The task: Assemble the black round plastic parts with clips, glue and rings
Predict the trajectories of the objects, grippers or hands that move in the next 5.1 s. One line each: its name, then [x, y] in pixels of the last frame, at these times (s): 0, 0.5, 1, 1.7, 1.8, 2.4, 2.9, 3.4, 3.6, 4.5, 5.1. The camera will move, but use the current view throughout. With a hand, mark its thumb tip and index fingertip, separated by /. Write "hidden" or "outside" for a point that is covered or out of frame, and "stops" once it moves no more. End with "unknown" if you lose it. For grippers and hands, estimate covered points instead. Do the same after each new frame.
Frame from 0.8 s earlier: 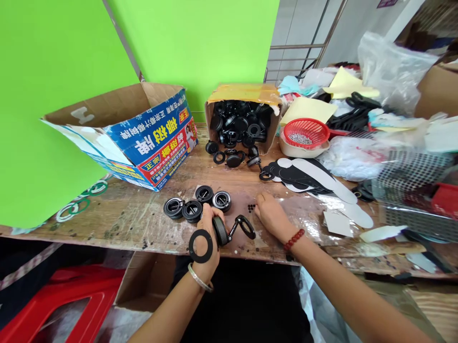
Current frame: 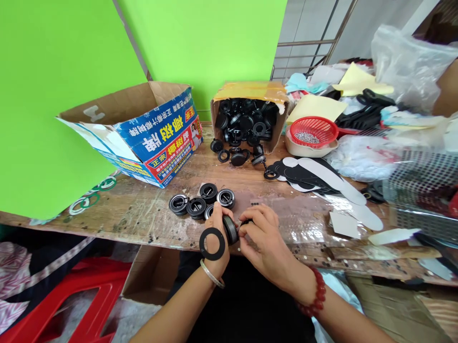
black round hinged holder with ring: [230, 230] [225, 227] [223, 229] [232, 232] [231, 233] [229, 232] [225, 236] [234, 264] [247, 274] [186, 184] [188, 188]
left hand: [223, 203]/[230, 219] [216, 200]/[225, 221] [215, 202]/[225, 222] [223, 203]/[231, 224] [222, 203]/[231, 224] [222, 205]/[228, 224] [220, 208]/[227, 228] [241, 237]/[253, 247] [245, 243]/[256, 238] [200, 173]/[193, 171] [194, 185]/[194, 182]
right hand: [244, 232]/[240, 238] [266, 205]/[263, 207] [260, 201]/[257, 202] [250, 219]/[248, 224] [251, 219]/[248, 224] [250, 224]/[244, 227] [252, 250]/[241, 235] [244, 233]/[229, 222] [248, 227]/[231, 221] [266, 206]/[263, 200] [270, 172]/[266, 174]

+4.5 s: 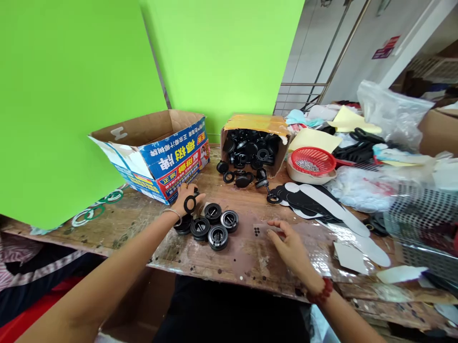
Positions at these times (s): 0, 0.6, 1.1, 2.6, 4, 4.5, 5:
black round hinged holder with ring: [263, 184] [263, 183] [228, 271] [237, 273] [233, 278] [226, 267] [231, 264]
left hand: [206, 193]/[200, 190] [200, 204]/[199, 200] [234, 232]/[245, 240] [230, 238]/[241, 255] [231, 241]/[238, 260] [224, 233]/[228, 249] [223, 234]/[228, 250]
right hand: [270, 230]/[267, 224] [273, 196]/[269, 197] [276, 264]/[271, 273] [252, 259]/[252, 265] [264, 243]/[258, 247] [259, 236]/[255, 238] [261, 249]/[260, 256]

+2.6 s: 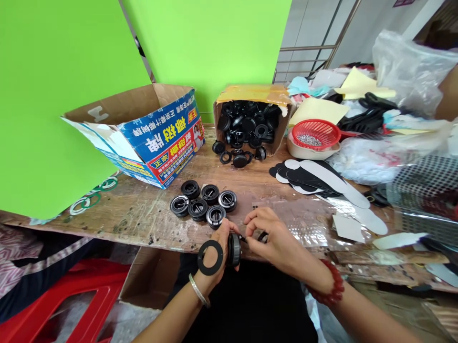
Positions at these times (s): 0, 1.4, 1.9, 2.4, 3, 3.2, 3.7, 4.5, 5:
black round hinged holder with ring: [235, 250] [231, 254] [223, 244] [227, 242] [233, 243] [229, 243] [242, 266] [211, 230] [216, 231]
left hand: [227, 217]/[239, 232] [228, 219]/[236, 237] [220, 212]/[227, 228] [219, 213]/[225, 228] [223, 213]/[227, 229] unknown
right hand: [250, 236]/[250, 241] [263, 220]/[256, 224] [259, 214]/[255, 216] [259, 226]/[259, 233] [254, 237]/[246, 235] [252, 242]/[245, 228] [255, 255]/[251, 244] [259, 207]/[256, 210] [241, 241]/[243, 245]

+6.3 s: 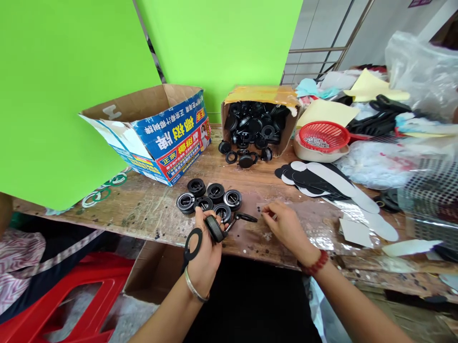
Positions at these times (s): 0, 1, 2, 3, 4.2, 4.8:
black round hinged holder with ring: [215, 229] [221, 230] [228, 236] [250, 186] hidden hidden
left hand: [205, 209]/[214, 217] [206, 207]/[218, 217] [223, 209]/[228, 220] [173, 207]/[180, 209] stops
right hand: [264, 213]/[262, 216] [252, 219]/[247, 224] [275, 215]/[265, 215] [250, 174]/[256, 178] [244, 178]/[244, 178] [220, 178]/[223, 176]

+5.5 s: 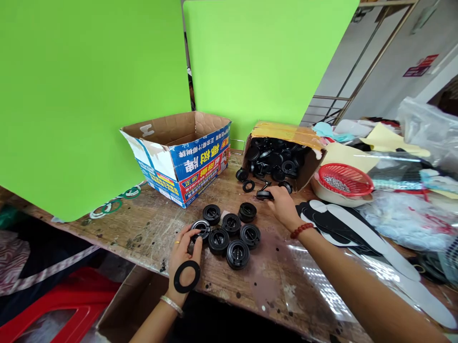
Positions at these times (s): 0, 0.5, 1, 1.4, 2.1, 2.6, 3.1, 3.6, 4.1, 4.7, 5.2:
black round hinged holder with ring: [264, 195] [280, 261] [255, 284] [262, 307] [265, 313] [267, 318] [270, 318] [273, 328] [276, 333] outside hidden
clear backing sheet with a few black dots: [322, 278] [322, 278] [322, 278] [322, 278] [322, 278] [322, 278] [322, 278] [322, 278] [322, 278] [322, 278] [378, 297]
left hand: [198, 238]/[199, 233] [266, 274]/[255, 249] [269, 286]/[255, 262] [262, 284]/[266, 282] [267, 279]/[270, 290] unknown
right hand: [267, 200]/[263, 195] [278, 268]/[282, 259] [293, 257]/[289, 257] [282, 250]/[278, 253] [283, 293]/[284, 301] [279, 302]/[281, 309] [291, 304]/[296, 308] [297, 318]/[296, 326] outside/[295, 325] [388, 298]/[379, 280] [343, 342]/[329, 277]

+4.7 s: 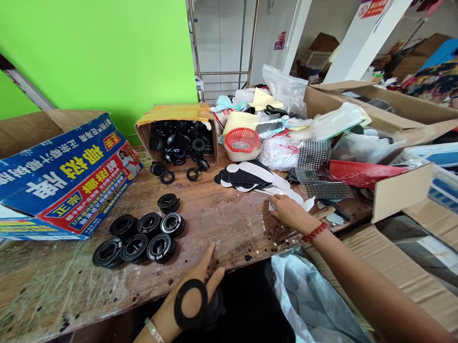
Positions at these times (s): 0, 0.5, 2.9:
clear backing sheet with a few black dots: [249, 217] [269, 212] hidden
left hand: [219, 267]/[211, 242] [205, 289]/[203, 259] unknown
right hand: [274, 209]/[270, 201] [253, 254]/[242, 218] outside

